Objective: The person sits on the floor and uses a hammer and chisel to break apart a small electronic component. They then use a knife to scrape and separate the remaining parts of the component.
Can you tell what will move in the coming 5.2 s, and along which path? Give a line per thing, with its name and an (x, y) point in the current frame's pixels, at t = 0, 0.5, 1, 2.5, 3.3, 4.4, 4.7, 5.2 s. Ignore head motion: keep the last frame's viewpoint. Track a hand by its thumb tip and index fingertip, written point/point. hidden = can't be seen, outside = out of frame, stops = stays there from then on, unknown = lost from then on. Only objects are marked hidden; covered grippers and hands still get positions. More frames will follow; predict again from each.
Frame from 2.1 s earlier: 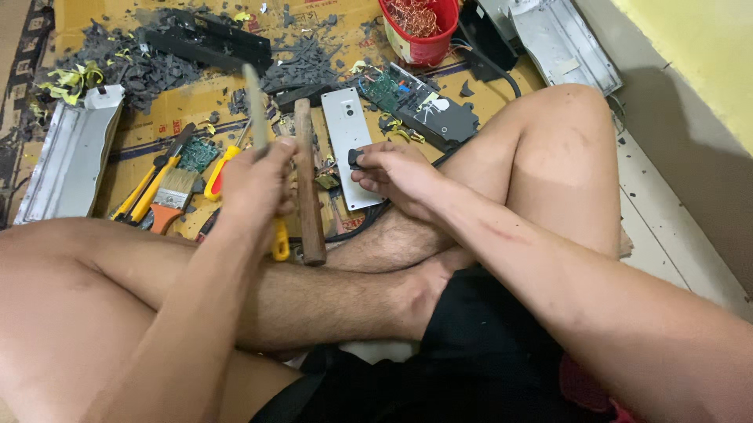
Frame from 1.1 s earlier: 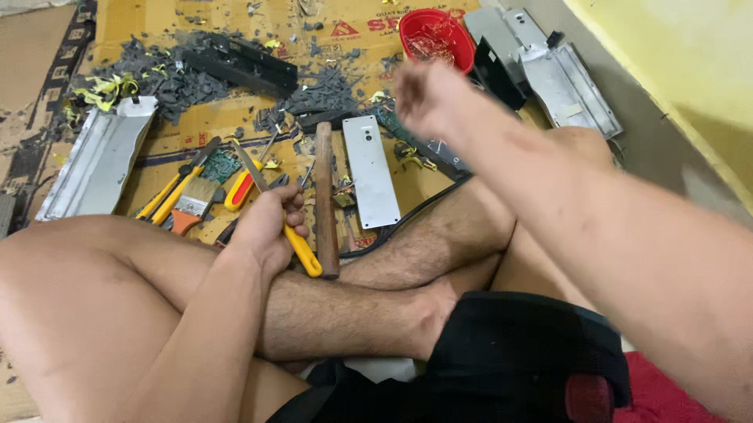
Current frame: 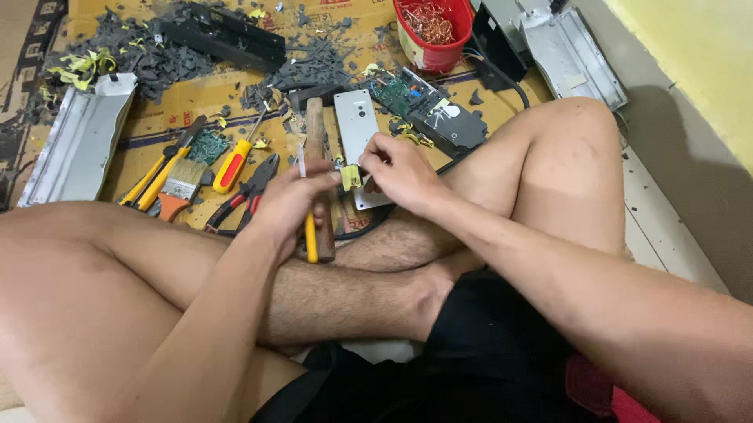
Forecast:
yellow-handled knife: (307, 202) (308, 180) (309, 180) (310, 179) (310, 183) (312, 182) (310, 182) (318, 188)
small transformer with yellow tape: (349, 177) (350, 176) (348, 181) (345, 181) (353, 182) (358, 184) (353, 185) (366, 173)
left hand: (338, 180)/(331, 171) (346, 183)/(333, 174) (343, 178)/(342, 177) (337, 178)/(335, 175) (349, 170)/(340, 177) (354, 183)/(338, 184) (345, 174)/(335, 184) (337, 174)/(334, 184)
right hand: (366, 157)/(364, 166) (352, 157)/(358, 158) (348, 170)/(348, 165) (345, 186)/(352, 170) (352, 170)/(357, 171) (362, 161)/(349, 165) (353, 167)/(351, 170) (365, 171)/(368, 159)

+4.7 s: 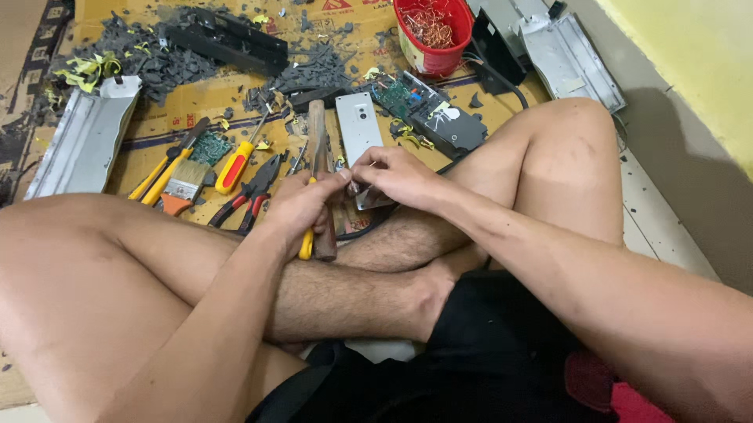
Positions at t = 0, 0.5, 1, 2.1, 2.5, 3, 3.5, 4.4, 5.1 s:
small transformer with yellow tape: (354, 186) (367, 174) (374, 169) (372, 164) (372, 163) (371, 165) (372, 162) (344, 190) (331, 180)
left hand: (346, 175)/(336, 185) (338, 175)/(335, 185) (339, 177)/(339, 189) (334, 197)/(328, 187) (332, 193)/(329, 186) (328, 192)/(326, 186) (336, 205)/(316, 191) (336, 198)/(317, 187) (327, 185)/(325, 189)
right hand: (354, 168)/(352, 172) (366, 172)/(369, 161) (374, 171)/(369, 147) (372, 169)/(373, 147) (369, 172)/(369, 157) (367, 177)/(367, 157) (373, 170)/(370, 142) (342, 196)/(338, 183) (337, 192)/(332, 176)

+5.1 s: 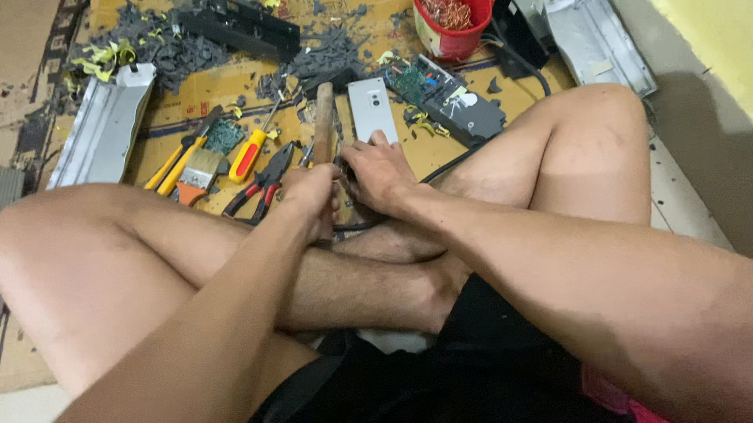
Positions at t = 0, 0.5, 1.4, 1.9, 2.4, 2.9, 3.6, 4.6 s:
wooden-handled hammer: (322, 155) (293, 145) stops
small transformer with yellow tape: (344, 168) (358, 180) (362, 173) (363, 171) (360, 177) (380, 188) (366, 170) (384, 159)
left hand: (339, 173)/(337, 177) (360, 160)/(359, 162) (354, 164)/(348, 154) (365, 181)/(343, 163) (363, 201)/(360, 164) (378, 183)/(357, 171) (371, 186)/(358, 162) (352, 174)/(344, 163)
right hand: (349, 180)/(344, 164) (349, 184)/(353, 162) (360, 160)/(362, 163) (365, 165)/(365, 168) (356, 161)/(358, 161) (368, 159)/(366, 163) (366, 152)/(363, 151) (388, 170)/(383, 148)

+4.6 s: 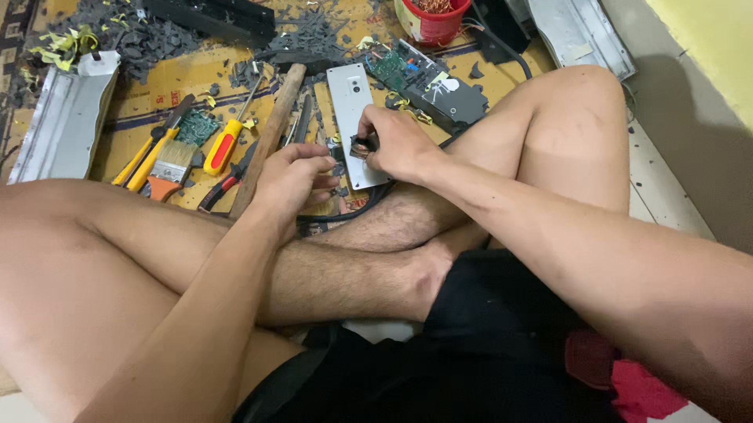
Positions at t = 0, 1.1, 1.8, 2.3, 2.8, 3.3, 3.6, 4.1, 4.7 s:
wooden-handled hammer: (268, 136) (280, 115) (325, 140) (343, 148) (360, 146) (290, 110) (273, 124) (279, 133) (279, 133)
small transformer with yellow tape: (364, 146) (366, 131) (364, 133) (330, 155) (330, 155) (330, 155) (330, 155) (327, 154) (337, 159)
left hand: (333, 164)/(324, 152) (285, 131)/(283, 149) (324, 188)/(308, 199) (342, 196)/(322, 207) (354, 201)/(338, 217) (313, 137)/(293, 159) (268, 146)/(254, 137) (334, 172)/(321, 165) (346, 166)/(332, 160)
right hand: (371, 159)/(364, 136) (363, 128)/(371, 142) (367, 128)/(365, 134) (362, 154)/(383, 118) (369, 158)/(386, 126) (338, 141)/(356, 131) (353, 145)/(357, 146) (345, 157)/(347, 146) (348, 151)/(357, 158)

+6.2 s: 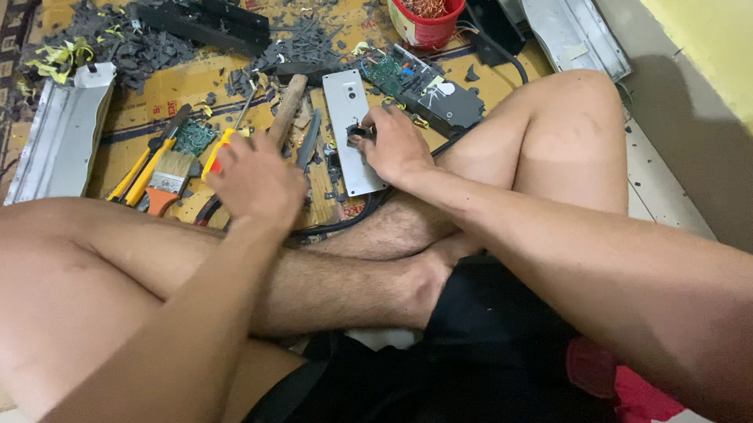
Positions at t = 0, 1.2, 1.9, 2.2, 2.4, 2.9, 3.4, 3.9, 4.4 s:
wooden-handled hammer: (273, 141) (289, 167) (297, 190) (287, 191) (293, 189) (294, 193) (307, 201) (306, 202) (278, 223)
left hand: (287, 169)/(260, 143) (321, 160)/(320, 204) (300, 163)/(318, 186) (281, 165)/(301, 181) (293, 161)/(310, 176) (299, 155)/(307, 177) (320, 162)/(322, 183) (318, 161)/(323, 178) (310, 203)/(311, 214)

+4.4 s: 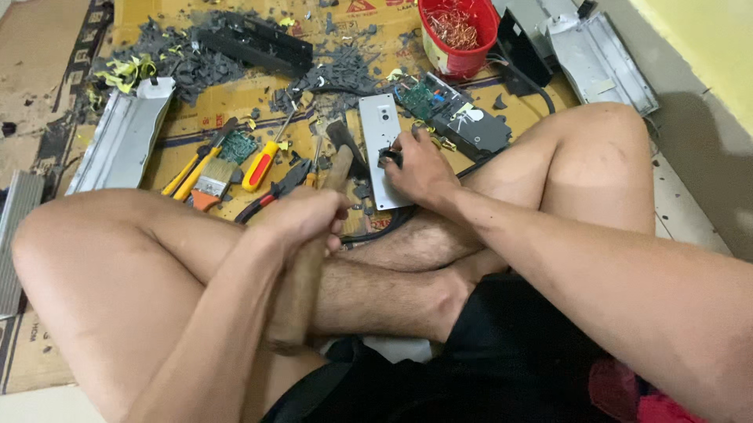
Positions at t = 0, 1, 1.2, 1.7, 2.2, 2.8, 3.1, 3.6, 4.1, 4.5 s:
yellow-handled knife: (337, 165) (337, 165) (308, 174) stops
wooden-handled hammer: (315, 229) (262, 214) (234, 216) (326, 205) (350, 213) (338, 239) (338, 238) (337, 237) (351, 228) (371, 230)
small transformer with yellow tape: (389, 156) (392, 157) (392, 156) (386, 142) (386, 148) (390, 150) (393, 147) (394, 148) (390, 143) (388, 145)
left hand: (345, 213)/(345, 223) (301, 192)/(287, 209) (282, 190)/(256, 197) (346, 179)/(324, 189) (370, 186)/(347, 189) (346, 197)/(350, 219) (345, 192)/(345, 214) (346, 191)/(347, 214) (361, 198)/(338, 196) (385, 205)/(366, 203)
right hand: (390, 163)/(395, 152) (391, 165)/(396, 152) (390, 161)/(395, 151) (390, 152)/(397, 134) (389, 162)/(396, 136) (393, 141)/(400, 151) (402, 143)/(400, 151) (383, 163)/(402, 138) (392, 166)/(400, 119) (401, 147)/(400, 151)

